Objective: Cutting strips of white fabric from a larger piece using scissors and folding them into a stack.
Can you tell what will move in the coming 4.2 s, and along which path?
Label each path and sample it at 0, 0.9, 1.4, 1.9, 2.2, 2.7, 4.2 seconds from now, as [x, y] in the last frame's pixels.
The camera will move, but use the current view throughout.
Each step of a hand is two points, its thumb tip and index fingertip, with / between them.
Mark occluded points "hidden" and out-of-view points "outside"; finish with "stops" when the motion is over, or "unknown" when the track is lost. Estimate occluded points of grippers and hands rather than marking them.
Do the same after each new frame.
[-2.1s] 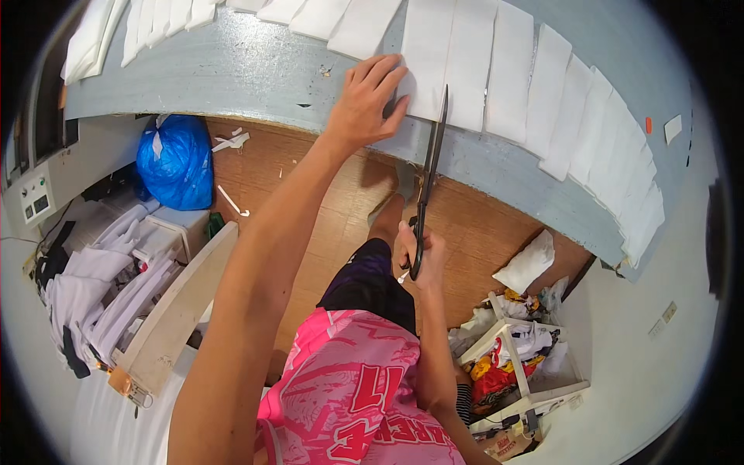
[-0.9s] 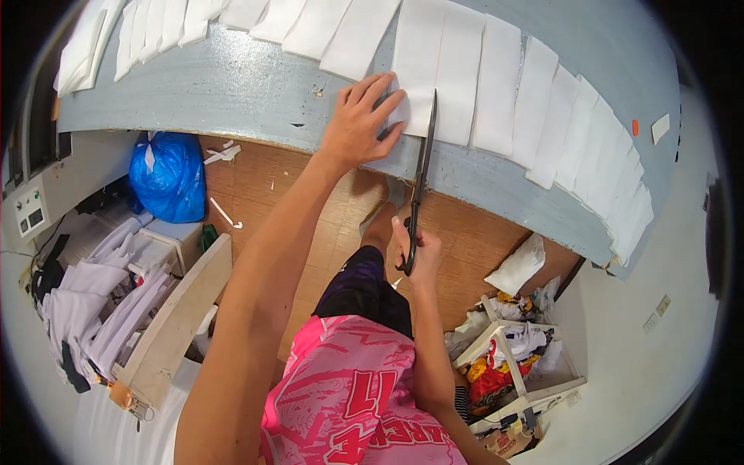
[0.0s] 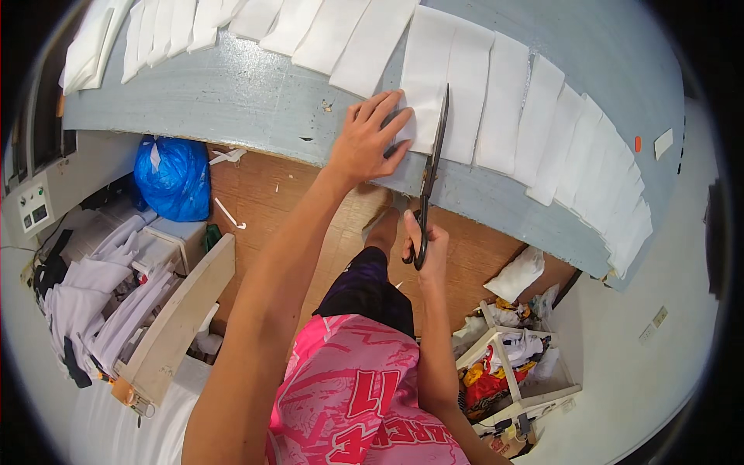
large black scissors: [429, 180] [434, 153] [440, 134] [442, 116] [442, 113] [447, 102] [446, 230]
right hand: [406, 213]/[410, 240] [406, 191]/[411, 214] [416, 169]/[421, 195] [418, 151]/[423, 178] [417, 147]/[423, 174] [423, 133]/[431, 163] [429, 275]/[435, 283]

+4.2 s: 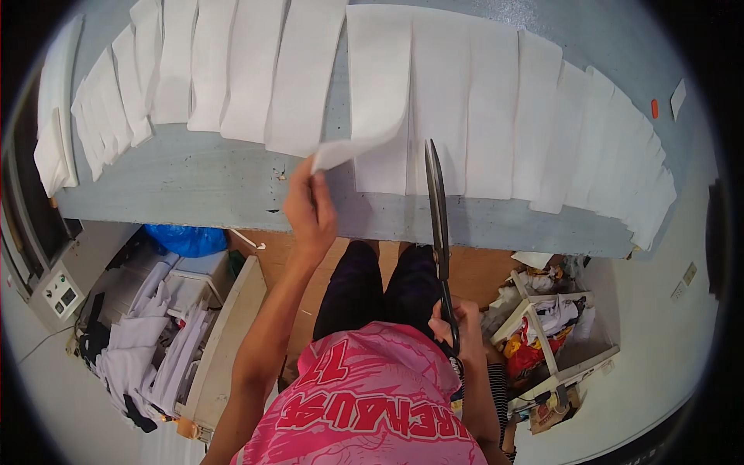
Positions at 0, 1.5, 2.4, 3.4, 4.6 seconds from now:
large black scissors: [443, 265] [436, 213] [433, 190] [426, 222] [564, 210]
wide folded white fabric piece: [407, 99] [407, 83] [409, 81] [402, 74] [393, 84]
left hand: [323, 176]/[325, 164] [385, 36]/[395, 25] [383, 26]/[398, 12] outside [392, 182]/[343, 150]
right hand: [427, 319]/[437, 321] [426, 293]/[431, 284] [425, 269]/[423, 257] [416, 307]/[415, 293] [536, 242]/[535, 242]

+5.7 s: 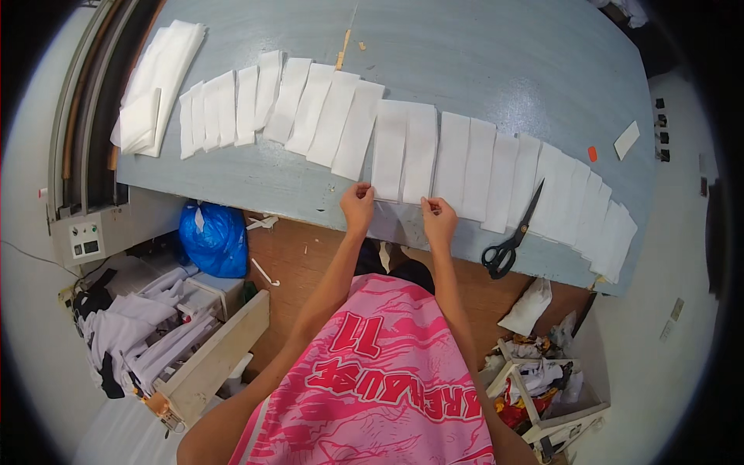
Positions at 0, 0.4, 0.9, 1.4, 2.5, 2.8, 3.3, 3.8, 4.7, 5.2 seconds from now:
large black scissors: [517, 236] [517, 236] [517, 236] [517, 236] [517, 236] [517, 236] [525, 225] [525, 226] [510, 132] [510, 132]
wide folded white fabric piece: [405, 151] [399, 151] [401, 151] [404, 148] [402, 146] [419, 64] [404, 52] [423, 82] stops
left hand: [371, 187]/[368, 185] [365, 186]/[363, 186] [364, 188]/[363, 187] [403, 114]/[409, 95] [422, 117]/[425, 113] [391, 36]/[394, 28] [400, 90]/[388, 87] [392, 116]/[380, 108] [406, 41]/[408, 41] [409, 42]/[409, 35]
right hand: [423, 198]/[428, 200] [417, 203]/[423, 207] [426, 137]/[440, 127] [433, 119]/[441, 103] [419, 198]/[434, 193] [455, 197]/[468, 191] [499, 236]/[509, 234] [506, 249]/[520, 245] [448, 60]/[450, 54] [454, 55]/[456, 49]

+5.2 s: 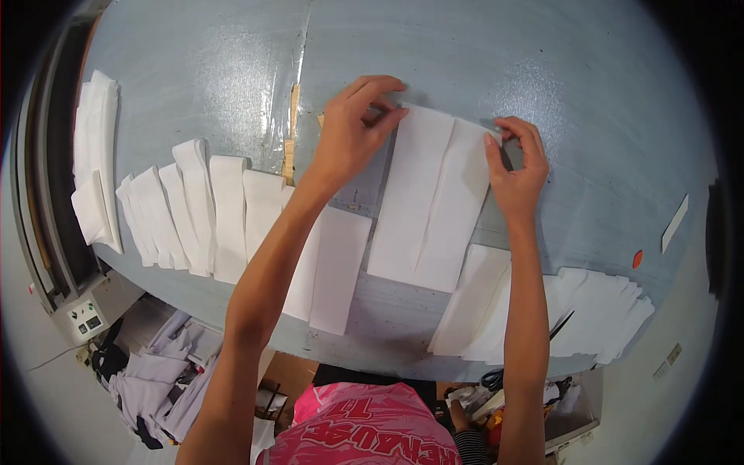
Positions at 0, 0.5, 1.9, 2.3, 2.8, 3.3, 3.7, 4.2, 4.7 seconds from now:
large black scissors: [551, 334] [551, 334] [410, 375] [399, 339] [396, 334] [396, 331] [397, 330] [397, 339] [396, 330]
wide folded white fabric piece: [434, 198] [434, 202] [434, 202] [433, 204] [432, 209] stops
left hand: [408, 117]/[408, 98] [434, 187]/[446, 137] [377, 288]/[384, 281] [393, 280]/[395, 284] [402, 279]/[401, 288] [400, 278]/[399, 289] [402, 278]/[397, 289] [395, 276]/[392, 291] [395, 277]/[392, 291]
right hand: [493, 138]/[498, 127] [444, 225]/[464, 190] [389, 410]/[398, 406] [372, 374]/[382, 373] [368, 372]/[376, 371] [366, 368]/[373, 374] [369, 366]/[374, 372] [374, 383]/[379, 381] [370, 370]/[376, 371]

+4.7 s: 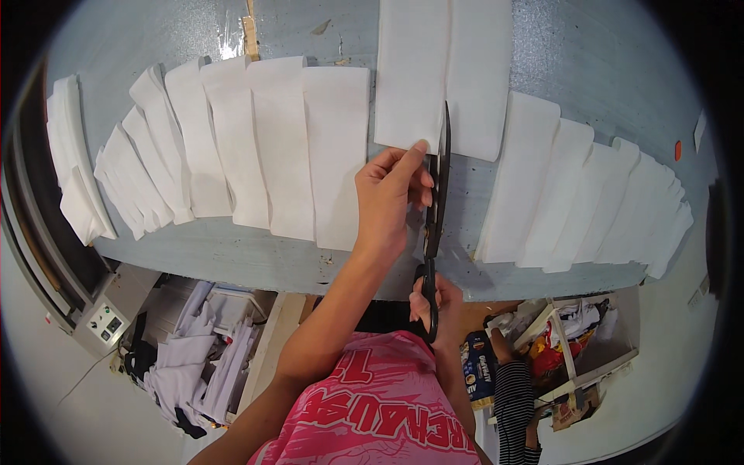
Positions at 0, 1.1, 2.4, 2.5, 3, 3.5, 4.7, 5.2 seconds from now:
large black scissors: [432, 235] [429, 257] [430, 235] [432, 238] [433, 250] [435, 254] [436, 240] [436, 240]
left hand: [419, 144]/[419, 167] [385, 135]/[406, 156] [376, 137]/[392, 165] [377, 138]/[393, 165] [368, 138]/[387, 163] [375, 139]/[390, 161] [352, 125]/[369, 132] [426, 57]/[452, 24]
right hand: [408, 292]/[414, 294] [403, 316]/[418, 317] [407, 290]/[417, 300] [406, 290]/[421, 303] [412, 310]/[424, 313] [410, 305]/[429, 300] [436, 146]/[436, 101] [430, 150]/[444, 89]

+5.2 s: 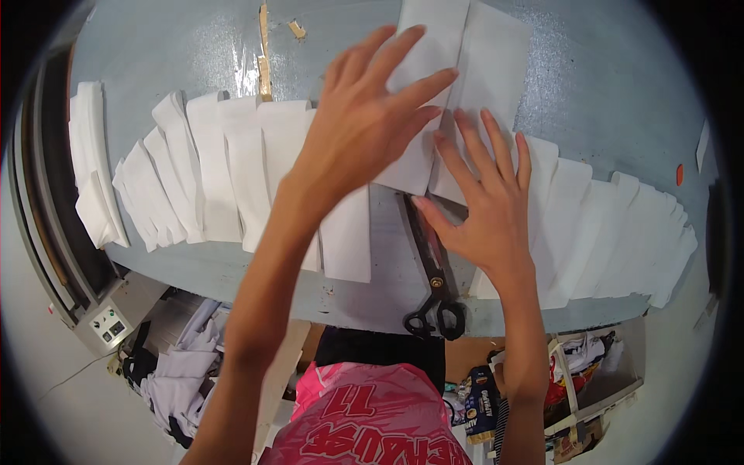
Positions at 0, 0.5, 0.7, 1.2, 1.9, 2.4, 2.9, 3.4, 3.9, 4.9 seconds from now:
wide folded white fabric piece: [453, 102] [453, 102] [453, 102] [454, 104] outside [422, 38] [413, 35] [425, 40] stops
left hand: [429, 108]/[453, 76] [415, 103]/[414, 59] [418, 69]/[410, 24] [421, 17]/outside unknown
right hand: [432, 196]/[445, 138] [422, 192]/[450, 134] [423, 193]/[453, 135] [435, 185]/[465, 131] unknown

